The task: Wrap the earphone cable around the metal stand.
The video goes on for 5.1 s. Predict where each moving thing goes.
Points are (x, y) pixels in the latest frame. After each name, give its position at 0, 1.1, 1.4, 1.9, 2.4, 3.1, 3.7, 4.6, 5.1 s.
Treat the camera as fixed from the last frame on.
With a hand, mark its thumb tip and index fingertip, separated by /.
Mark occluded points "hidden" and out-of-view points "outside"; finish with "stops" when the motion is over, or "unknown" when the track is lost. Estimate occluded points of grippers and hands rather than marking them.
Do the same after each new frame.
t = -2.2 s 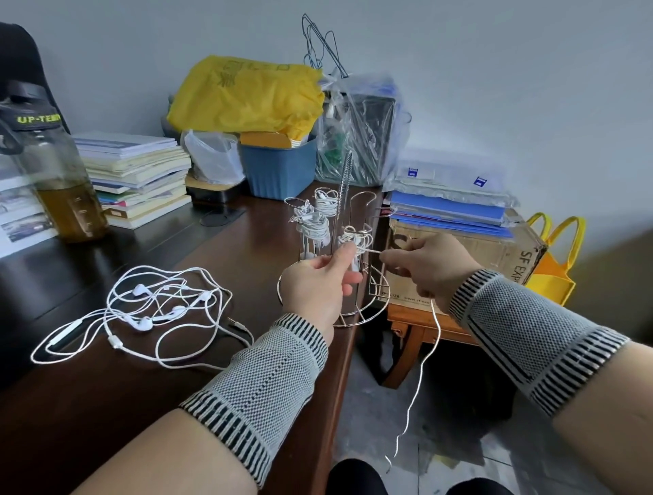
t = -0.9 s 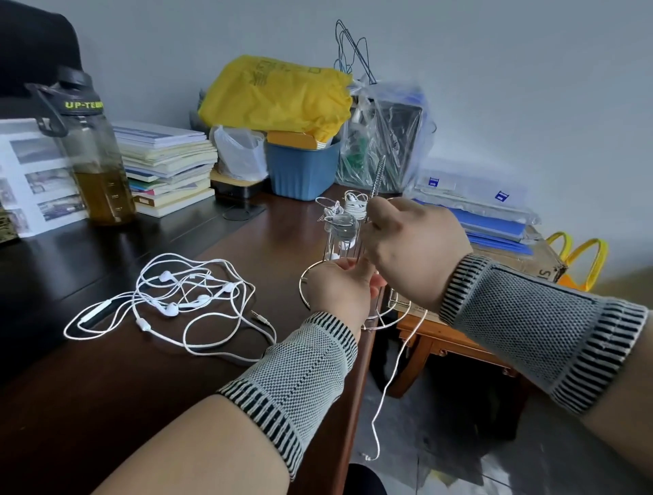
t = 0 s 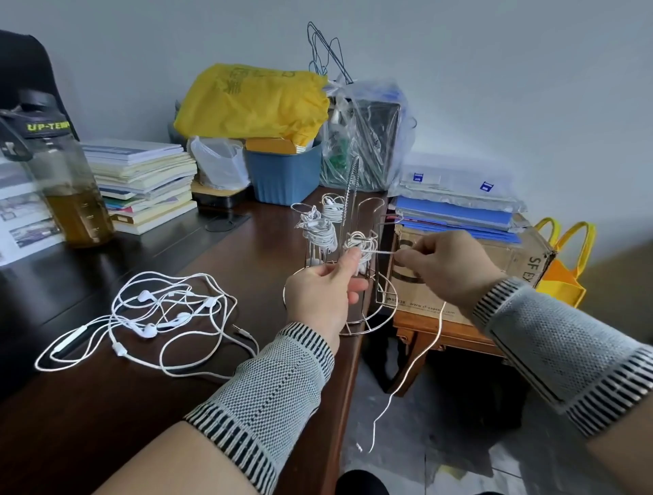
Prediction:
white wired earphones: (361, 247) (372, 332) (364, 246) (361, 245) (362, 253) (359, 243) (365, 247) (384, 355) (385, 345)
left hand: (355, 244)/(359, 268) (347, 264)/(351, 281) (357, 244)/(360, 271) (356, 240)/(358, 268) (356, 242)/(353, 271) (352, 240)/(355, 271) (357, 242)/(359, 269) (344, 270)/(350, 289) (347, 273)/(358, 285)
right hand: (394, 251)/(404, 268) (365, 267)/(372, 265) (386, 253)/(382, 257) (410, 226)/(419, 244) (338, 218)/(349, 227) (377, 254)/(374, 253) (387, 252)/(406, 269) (352, 238)/(361, 247) (360, 232)/(356, 235)

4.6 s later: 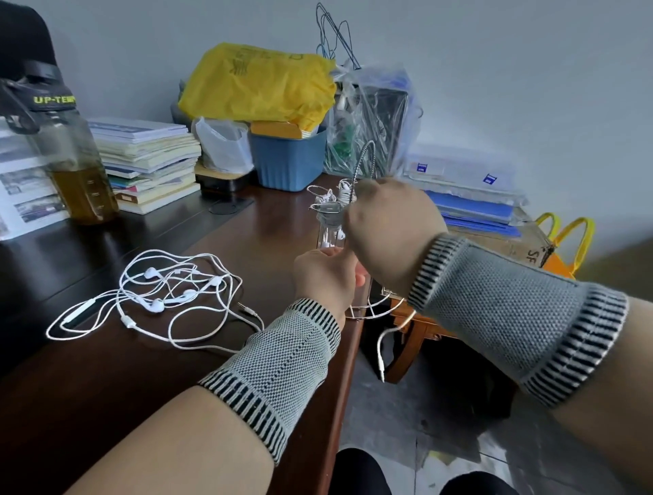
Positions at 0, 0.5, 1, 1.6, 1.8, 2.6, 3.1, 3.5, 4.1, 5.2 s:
white wired earphones: (386, 335) (387, 325) (352, 224) (348, 227) (349, 228) (352, 226) (351, 224) (348, 226) stops
left hand: (349, 253)/(355, 271) (351, 256)/(363, 267) (343, 232)/(349, 250) (342, 233)/(347, 252) (329, 219)/(331, 248) (352, 180)/(326, 207) (329, 200)/(310, 240) (322, 215)/(318, 252) (324, 231)/(324, 264) (328, 237)/(324, 266)
right hand: (359, 221)/(368, 229) (367, 215)/(362, 218) (363, 246)/(354, 244) (377, 246)/(359, 235) (364, 239)/(363, 233) (368, 222)/(363, 235) (368, 213)/(361, 242) (360, 217)/(365, 237) (362, 220)/(368, 233) (344, 250)/(345, 246)

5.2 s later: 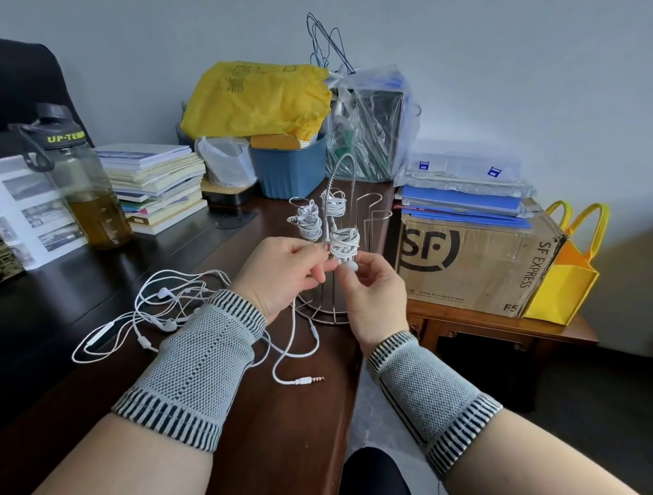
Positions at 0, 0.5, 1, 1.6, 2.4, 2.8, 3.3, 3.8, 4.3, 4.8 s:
left hand: (325, 251)/(321, 281) (304, 253)/(318, 265) (333, 255)/(331, 254) (328, 254)/(331, 260) (322, 254)/(326, 269) (324, 260)/(335, 277) (332, 259)/(339, 272) (327, 259)/(328, 270) (319, 264)/(317, 266) (335, 231)/(331, 251)
right hand: (343, 260)/(343, 257) (337, 258)/(336, 265) (342, 268)/(330, 271) (327, 264)/(350, 266) (316, 270)/(335, 270) (325, 267)/(345, 259) (337, 267)/(357, 273) (345, 259)/(347, 271) (344, 275)/(348, 290) (349, 272)/(351, 287)

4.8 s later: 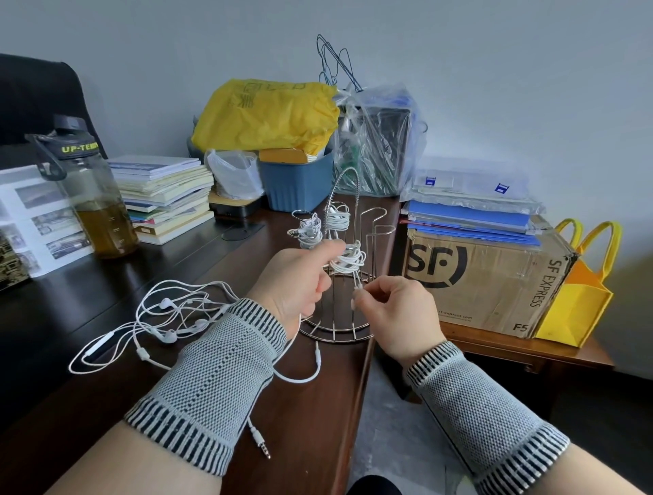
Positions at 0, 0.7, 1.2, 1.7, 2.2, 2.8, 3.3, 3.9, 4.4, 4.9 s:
white wired earphones: (349, 259) (348, 261) (350, 256) (352, 256) (352, 251) (347, 247) (346, 246) (344, 246) (346, 245) (352, 245)
metal wire stand: (342, 274) (340, 273) (342, 272) (346, 272) (342, 271) (336, 269) (336, 268) (334, 258) (334, 258) (344, 263)
left hand: (340, 243)/(336, 264) (348, 237)/(335, 257) (341, 233)/(324, 288) (342, 234)/(334, 265) (345, 234)/(339, 257) (352, 235)/(342, 259) (349, 235)/(333, 259) (312, 250)/(324, 263) (342, 277)/(344, 307) (338, 259)/(343, 273)
right hand: (355, 286)/(356, 301) (360, 231)/(352, 246) (383, 237)/(374, 266) (351, 229)/(362, 259) (355, 274)/(356, 271) (337, 265)/(343, 273) (343, 276)/(339, 292) (325, 269)/(319, 290) (331, 263)/(320, 274) (372, 250)/(363, 259)

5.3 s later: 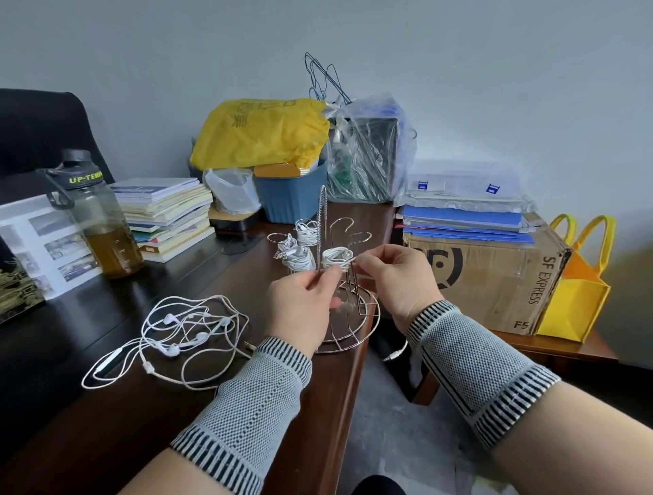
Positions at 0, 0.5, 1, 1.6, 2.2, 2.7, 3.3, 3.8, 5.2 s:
white wired earphones: (338, 259) (337, 259) (339, 262) (337, 303) (340, 256) (346, 257) (344, 264) (338, 258) (337, 262)
left hand: (337, 264)/(343, 280) (338, 260)/(341, 285) (337, 258)/(339, 293) (329, 268)/(333, 298) (341, 267)/(341, 288) (343, 262)/(346, 291) (343, 257)/(345, 284) (337, 270)/(348, 278) (332, 245)/(341, 249)
right hand: (353, 257)/(350, 267) (365, 218)/(378, 227) (317, 243)/(327, 250) (344, 281)/(342, 276) (374, 272)/(366, 271) (377, 236)/(393, 244) unknown

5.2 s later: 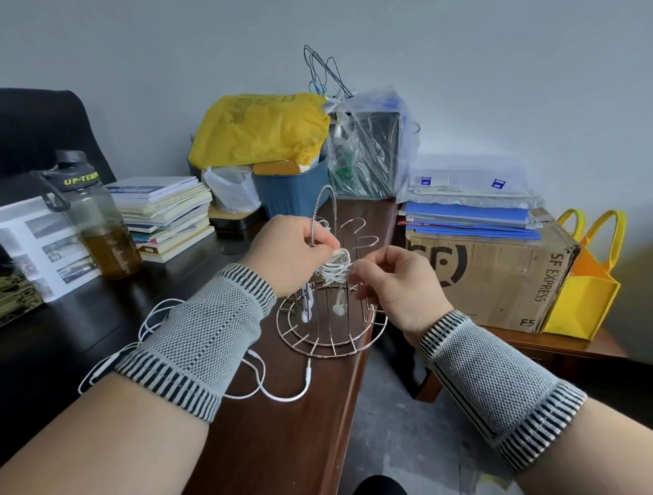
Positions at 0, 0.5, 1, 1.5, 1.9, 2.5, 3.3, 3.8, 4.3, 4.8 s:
left hand: (330, 247)/(339, 252) (339, 272)/(340, 256) (344, 270)/(339, 261) (342, 270)/(335, 264) (340, 271)/(334, 263) (340, 270)/(335, 263) (341, 270)/(332, 267) (341, 269)/(333, 265) (335, 266)/(335, 261) (334, 267)/(323, 260)
right hand: (352, 264)/(358, 271) (353, 255)/(355, 254) (357, 253)/(362, 245) (357, 270)/(362, 257) (350, 272)/(347, 270) (345, 267)/(339, 248) (332, 220)/(332, 230) (338, 234)/(340, 236) (340, 240)/(337, 250) (335, 242)/(330, 252)

